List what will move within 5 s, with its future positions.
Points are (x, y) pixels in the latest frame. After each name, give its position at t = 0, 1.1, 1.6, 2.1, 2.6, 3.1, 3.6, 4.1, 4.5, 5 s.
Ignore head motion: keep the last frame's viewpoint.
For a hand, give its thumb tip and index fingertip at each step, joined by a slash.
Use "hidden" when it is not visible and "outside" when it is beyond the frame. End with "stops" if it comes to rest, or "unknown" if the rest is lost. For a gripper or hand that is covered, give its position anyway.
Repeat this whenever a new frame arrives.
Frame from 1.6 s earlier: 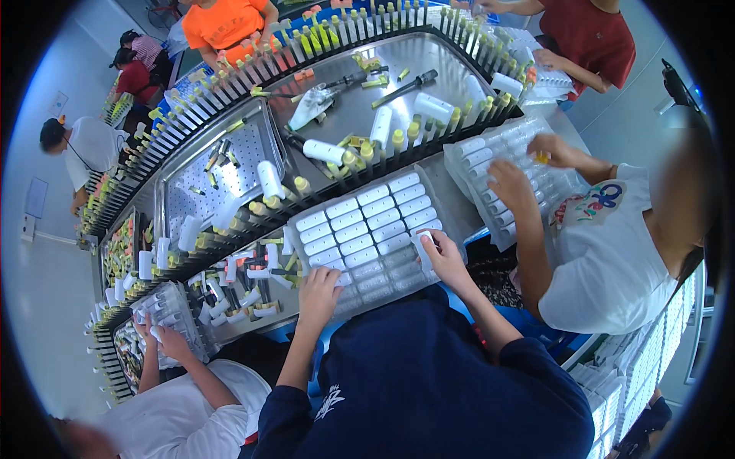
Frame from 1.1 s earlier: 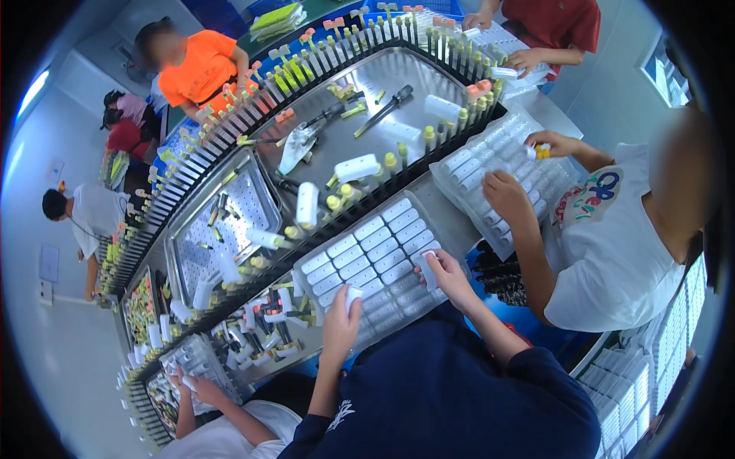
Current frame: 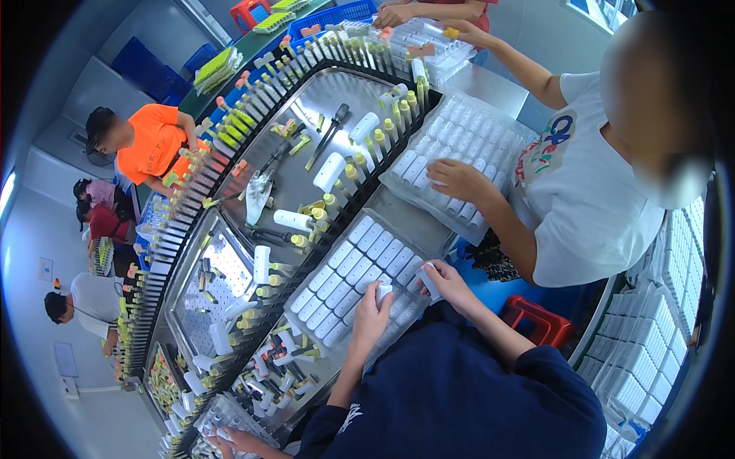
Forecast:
white oblong plastic shell: (428, 281) (439, 287) (443, 264) (389, 191) (312, 196) hidden hidden hidden hidden hidden
white oblong plastic shell: (382, 294) (314, 177) (274, 239) (274, 239) (274, 239) (274, 239) hidden hidden hidden hidden
white oblong plastic shell: hidden (415, 278) (415, 278) (409, 264) (411, 281) (272, 280) (225, 333) stops
white oblong plastic shell: hidden (408, 266) (408, 266) (408, 266) (408, 266) (408, 266) (408, 266) (408, 266) (408, 266) (400, 283)
left hand: (391, 294)/(381, 283) (331, 175)/(318, 175) (350, 251)/(335, 237) (424, 278)/(423, 271) (419, 285)/(413, 272) (291, 270)/(280, 251) (265, 284)/(265, 267) (238, 314)/(227, 299) (246, 348)/(229, 345) (361, 339)/(351, 331)
right hand: (425, 265)/(418, 269) (435, 269)/(429, 273) (436, 250)/(431, 251) (382, 171)/(381, 176) (302, 201)/(306, 183) (334, 283)/(318, 265) (397, 297)/(391, 287) (397, 309)/(391, 300) (411, 306)/(400, 299) (398, 300)/(394, 287)

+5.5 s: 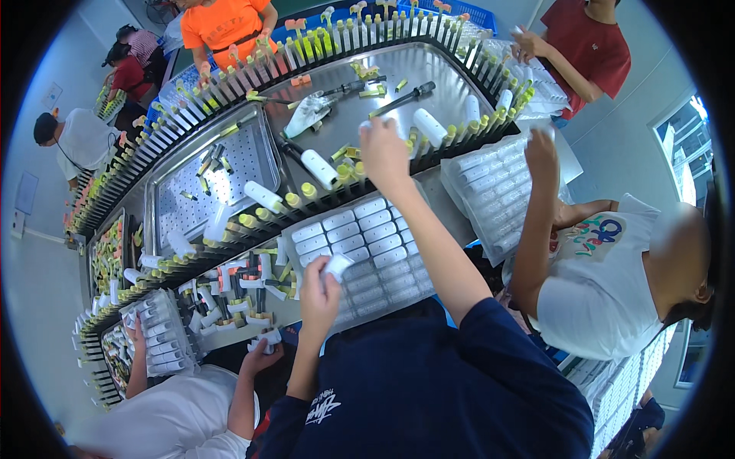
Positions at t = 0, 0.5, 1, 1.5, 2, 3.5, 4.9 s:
white oblong plastic shell: (370, 129) (372, 145) (372, 145) (372, 145) (372, 145) hidden hidden
white oblong plastic shell: (338, 267) (319, 266) (366, 250) (371, 256) (372, 259) (362, 257) (362, 255)
white oblong plastic shell: (389, 257) (389, 257) (410, 245) (421, 236) (400, 250) (415, 257) (338, 148)
left hand: (330, 273)/(323, 256) (324, 265)/(316, 249) (372, 253)/(364, 235) (377, 259)/(370, 241) (376, 261)/(371, 247) (364, 254)/(364, 248) (365, 252)/(367, 247)
right hand: (360, 133)/(376, 125) (383, 237)/(382, 215) (408, 258)/(407, 240) (414, 245)/(421, 229) (401, 250)/(401, 242) (409, 254)/(409, 259) (347, 191)/(346, 151)

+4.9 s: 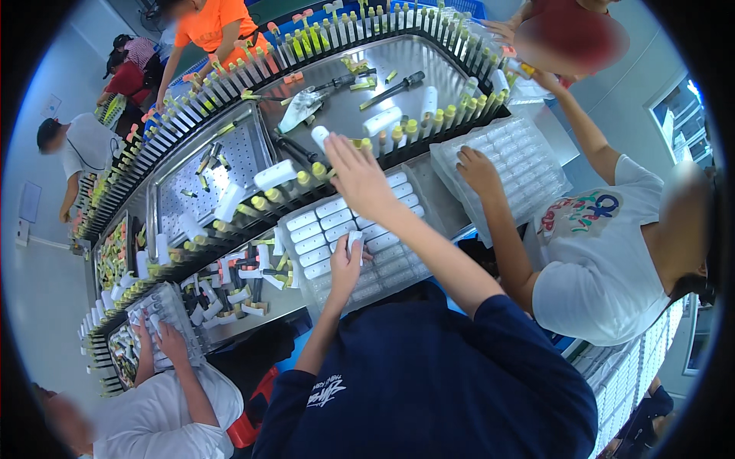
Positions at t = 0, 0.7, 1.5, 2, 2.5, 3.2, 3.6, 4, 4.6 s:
white oblong plastic shell: (355, 243) (372, 211) (300, 149) (242, 174) (212, 199) (195, 223) hidden hidden hidden
white oblong plastic shell: (324, 139) (300, 156) (300, 156) hidden hidden hidden hidden hidden hidden
white oblong plastic shell: hidden (385, 231) (389, 217) (437, 148) (362, 120) (340, 138) stops
white oblong plastic shell: hidden hidden (346, 244) (346, 244) (346, 244) (346, 244) (341, 232) (374, 208) (378, 110)
white oblong plastic shell: hidden hidden hidden (321, 269) (321, 269) (321, 269) (317, 254) (342, 251) (331, 241)
left hand: (357, 240)/(359, 235) (374, 211)/(369, 198) (307, 145)/(297, 149) (240, 169)/(239, 175) (215, 197)/(205, 202) (319, 271)/(316, 265) (325, 275)/(322, 261) (341, 257)/(336, 242) (336, 241)/(329, 229)
right hand: (335, 179)/(330, 141) (381, 250)/(375, 241) (393, 216)/(394, 204) (429, 135)/(429, 137) (346, 125)/(363, 119) (354, 242)/(347, 233) (346, 248)/(340, 239) (378, 209)/(378, 205) (375, 125)/(385, 102)

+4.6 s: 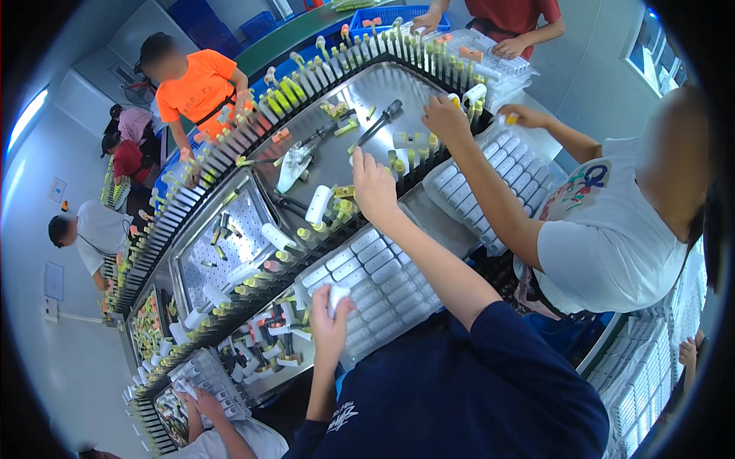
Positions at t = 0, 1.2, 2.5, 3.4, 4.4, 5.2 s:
white oblong plastic shell: (357, 158) (259, 260) hidden hidden hidden hidden
white oblong plastic shell: (338, 299) (303, 214) hidden hidden hidden hidden
white oblong plastic shell: hidden (413, 250) (385, 130) (350, 182) (350, 182) hidden
white oblong plastic shell: hidden (334, 307) (334, 302) (316, 309) (372, 160) (310, 200)
white oblong plastic shell: hidden hidden hidden (393, 248) (404, 241) (420, 235)
left hand: (343, 299)/(335, 288) (318, 213)/(298, 213) (340, 309)/(335, 299) (320, 307)/(314, 295) (378, 162)/(364, 151) (324, 202)/(308, 200)
right hand: (358, 175)/(361, 150) (398, 276)/(390, 268) (382, 136)/(391, 124) (385, 251)/(382, 233) (414, 247)/(410, 234) (422, 230)/(419, 224)

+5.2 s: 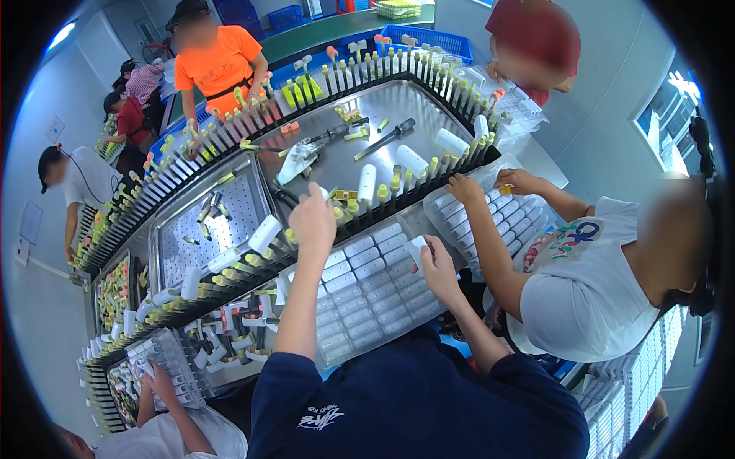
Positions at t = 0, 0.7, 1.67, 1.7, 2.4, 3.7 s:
white oblong plastic shell: (418, 250) (403, 276) (400, 271) (401, 270) (399, 272) (407, 296)
white oblong plastic shell: hidden (319, 292) (335, 295) (336, 295) (338, 294) (316, 199)
left hand: (330, 200)/(315, 194) (324, 296)/(317, 288) (336, 288)/(330, 287) (335, 288)/(329, 288) (342, 291)/(335, 288) (332, 215)/(319, 193)
right hand: (422, 246)/(418, 240) (396, 274)/(398, 270) (395, 266)/(397, 268) (395, 266)/(397, 268) (393, 269)/(396, 269) (398, 297)/(403, 286)

